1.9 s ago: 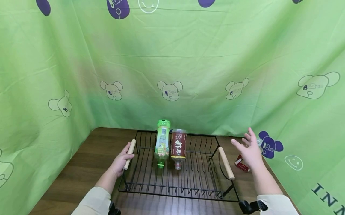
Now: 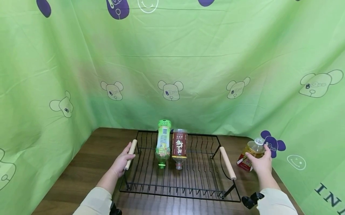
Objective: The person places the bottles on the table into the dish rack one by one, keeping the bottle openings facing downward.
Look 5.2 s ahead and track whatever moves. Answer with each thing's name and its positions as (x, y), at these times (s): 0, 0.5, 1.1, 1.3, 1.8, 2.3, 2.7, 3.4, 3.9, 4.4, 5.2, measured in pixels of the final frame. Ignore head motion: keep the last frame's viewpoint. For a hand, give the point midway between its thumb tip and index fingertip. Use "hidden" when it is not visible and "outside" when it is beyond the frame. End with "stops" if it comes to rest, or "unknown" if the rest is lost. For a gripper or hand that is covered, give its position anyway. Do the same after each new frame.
clear bottle with yellow and red label: (251, 155) (251, 155) (248, 149) (244, 146) (240, 139) (229, 134) (218, 136) (201, 144) (191, 149) (187, 153) (185, 154)
right hand: (267, 148) (267, 148) (264, 142) (261, 138) (255, 131) (242, 126) (227, 127) (208, 135) (196, 142) (190, 148) (187, 152)

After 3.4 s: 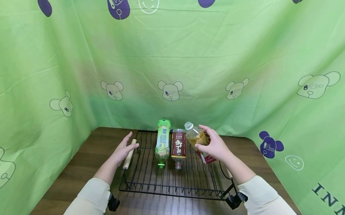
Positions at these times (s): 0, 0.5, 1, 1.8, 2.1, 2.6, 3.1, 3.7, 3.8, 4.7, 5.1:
clear bottle with yellow and red label: (201, 144) (191, 149) (186, 152) (184, 153) (183, 152) (178, 146) (174, 138) (177, 138) (178, 138) (184, 140) (184, 139)
left hand: (144, 138) (166, 135) (181, 140) (185, 148) (184, 147) (176, 141) (170, 137) (172, 140) (174, 141) (182, 148) (183, 147)
right hand: (207, 135) (196, 142) (189, 147) (186, 151) (187, 149) (199, 143) (202, 141) (202, 137) (203, 136) (205, 132) (206, 132)

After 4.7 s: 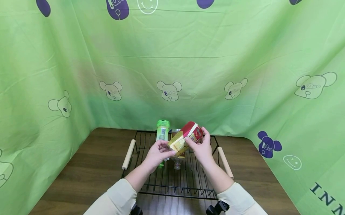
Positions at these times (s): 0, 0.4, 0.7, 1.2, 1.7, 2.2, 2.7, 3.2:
clear bottle with yellow and red label: (183, 140) (183, 139) (184, 139) (190, 138) (199, 139) (198, 142) (197, 147) hidden
left hand: (181, 148) (182, 147) (182, 147) (170, 139) (140, 138) (141, 146) (141, 146) unknown
right hand: (204, 132) (204, 132) (205, 132) (211, 128) (216, 127) (213, 130) (210, 134) unknown

